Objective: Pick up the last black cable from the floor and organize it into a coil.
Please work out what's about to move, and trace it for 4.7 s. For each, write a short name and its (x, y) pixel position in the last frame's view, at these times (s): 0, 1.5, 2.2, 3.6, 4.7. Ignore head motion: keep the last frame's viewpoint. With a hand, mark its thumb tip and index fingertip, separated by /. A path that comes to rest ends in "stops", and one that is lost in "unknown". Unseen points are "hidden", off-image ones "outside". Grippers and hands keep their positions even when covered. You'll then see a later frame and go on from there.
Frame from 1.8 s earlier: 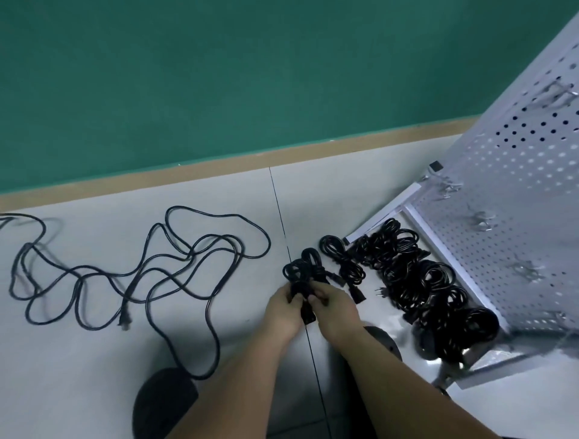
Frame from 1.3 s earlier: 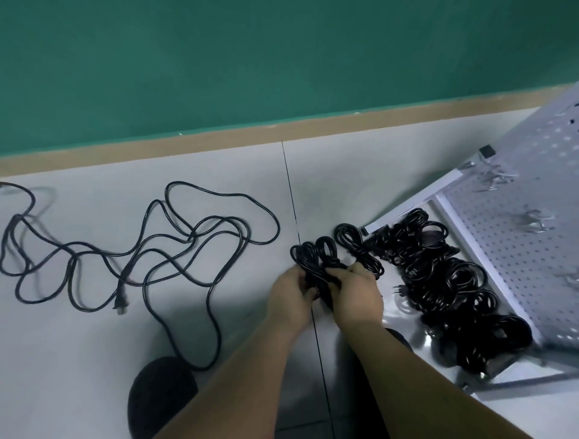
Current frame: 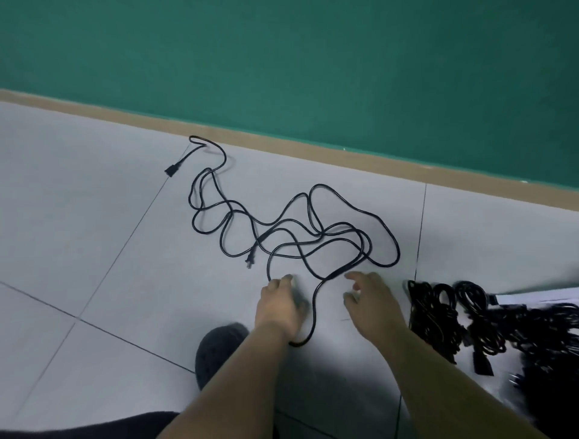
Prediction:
long black power cable: (280, 226) (268, 222) (287, 169) (366, 155) (385, 115)
left hand: (305, 298)/(289, 272) (247, 207)/(247, 210) unknown
right hand: (350, 289)/(348, 271) (319, 221)/(318, 210) unknown

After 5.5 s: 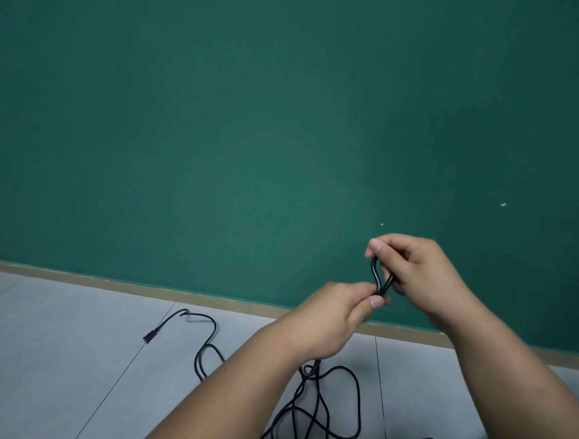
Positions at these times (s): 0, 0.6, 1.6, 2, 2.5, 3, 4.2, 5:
long black power cable: (318, 365) (325, 309) (329, 299) (320, 267) (333, 265) (350, 259) (247, 232) (349, 279)
left hand: (373, 297)/(380, 302) (321, 250)/(331, 257) (342, 271)/(350, 282) (315, 267)/(332, 265) (339, 265)/(350, 269) (351, 260)/(364, 277) (250, 228)/(262, 237) (361, 283)/(361, 294)
right hand: (373, 243)/(369, 259) (356, 259)/(339, 277) (344, 262)/(348, 250) (345, 271)/(341, 281) (352, 243)/(356, 247) (366, 231)/(353, 259) (311, 316)/(312, 336) (352, 263)/(358, 246)

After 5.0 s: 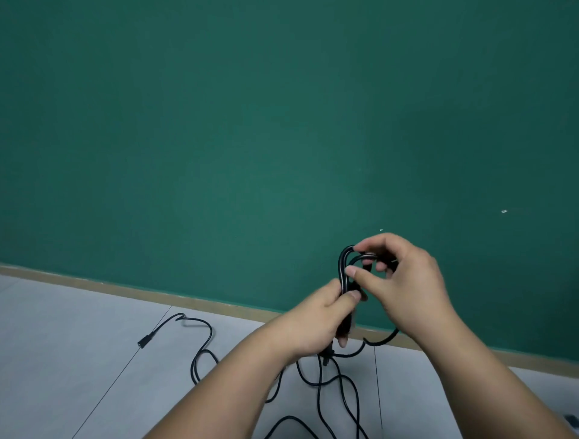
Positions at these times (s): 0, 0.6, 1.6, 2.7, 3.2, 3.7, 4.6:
long black power cable: (347, 288) (330, 267) (357, 287) (242, 236) (324, 254) (339, 269) (344, 273)
left hand: (359, 292)/(360, 303) (332, 273)/(342, 279) (352, 274)/(366, 301) (249, 234)/(260, 243) (324, 257)/(333, 272) (343, 271)/(348, 288) (353, 281)/(360, 287)
right hand: (350, 271)/(357, 254) (359, 249)/(354, 257) (369, 240)/(368, 267) (306, 324)/(309, 328) (340, 268)/(341, 255) (350, 258)/(367, 251) (363, 247)/(354, 245)

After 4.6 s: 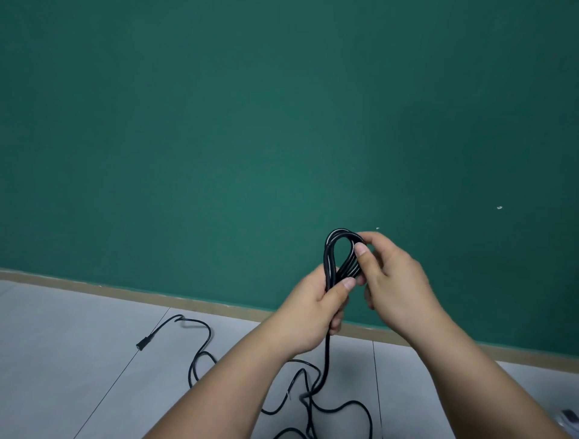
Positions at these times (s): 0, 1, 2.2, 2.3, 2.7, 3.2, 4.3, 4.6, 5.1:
long black power cable: (338, 272) (345, 280) (238, 240) (235, 237) (333, 275) (321, 271) (310, 259) (254, 242) (244, 242)
left hand: (348, 280)/(355, 285) (345, 289)/(330, 297) (245, 239)/(250, 252) (243, 236)/(246, 252) (325, 265)/(333, 293) (331, 278)/(334, 287) (320, 263)/(327, 273) (270, 238)/(269, 242) (256, 241)/(257, 246)
right hand: (357, 245)/(349, 244) (348, 251)/(353, 271) (307, 325)/(313, 328) (319, 310)/(321, 314) (346, 262)/(350, 252) (360, 251)/(356, 249) (340, 264)/(328, 294) (294, 326)/(294, 326) (311, 312)/(305, 313)

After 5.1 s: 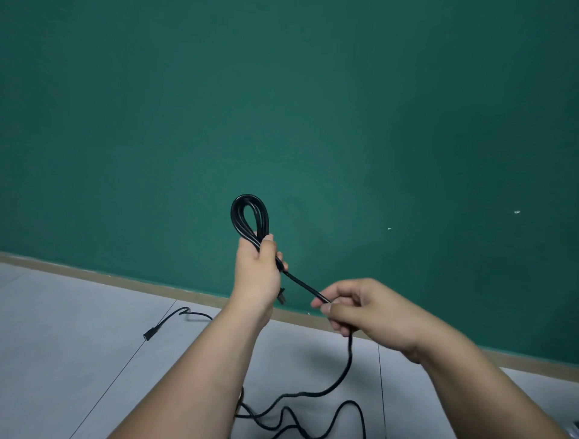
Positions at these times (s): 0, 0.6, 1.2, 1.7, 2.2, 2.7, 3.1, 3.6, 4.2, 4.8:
long black power cable: (258, 237) (322, 263) (346, 269) (324, 258) (343, 273) (260, 239) (303, 259) (358, 289) (340, 272) (350, 285)
left hand: (269, 237)/(270, 242) (330, 263)/(331, 261) (354, 275)/(353, 293) (333, 259)/(333, 275) (357, 276)/(358, 292) (270, 236)/(276, 244) (311, 259)/(304, 273) (375, 290)/(369, 313) (348, 276)/(352, 285) (365, 295)/(362, 306)
right hand: (323, 309)/(318, 310) (347, 273)/(345, 267) (355, 261)/(379, 254) (359, 255)/(351, 263) (363, 250)/(371, 259) (318, 300)/(318, 312) (350, 263)/(346, 260) (366, 259)/(385, 249) (371, 249)/(368, 250) (371, 252)/(377, 256)

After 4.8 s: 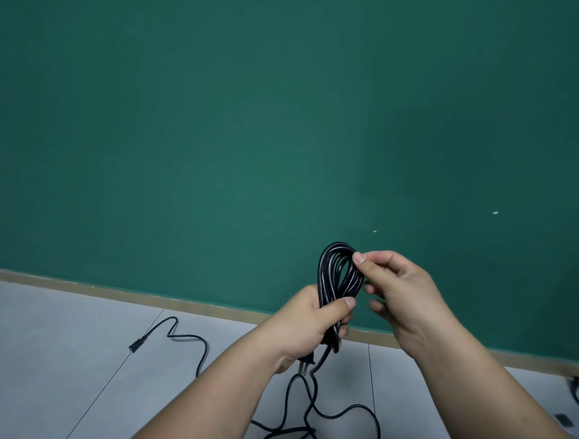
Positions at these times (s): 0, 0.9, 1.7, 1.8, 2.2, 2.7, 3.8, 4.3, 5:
long black power cable: (336, 290) (245, 250) (323, 280) (329, 288) (339, 303) (318, 277) (304, 270) (246, 247) (274, 256)
left hand: (350, 300)/(347, 311) (260, 240)/(264, 250) (326, 258)/(335, 297) (317, 251)/(349, 303) (357, 317)/(338, 326) (340, 282)/(326, 296) (333, 278)/(329, 280) (271, 241)/(261, 248) (302, 253)/(295, 262)
right hand: (355, 256)/(362, 260) (304, 303)/(301, 321) (345, 259)/(348, 258) (347, 259)/(355, 255) (347, 267)/(361, 260) (358, 266)/(356, 259) (345, 280)/(328, 258) (389, 269)/(387, 264) (319, 278)/(316, 289)

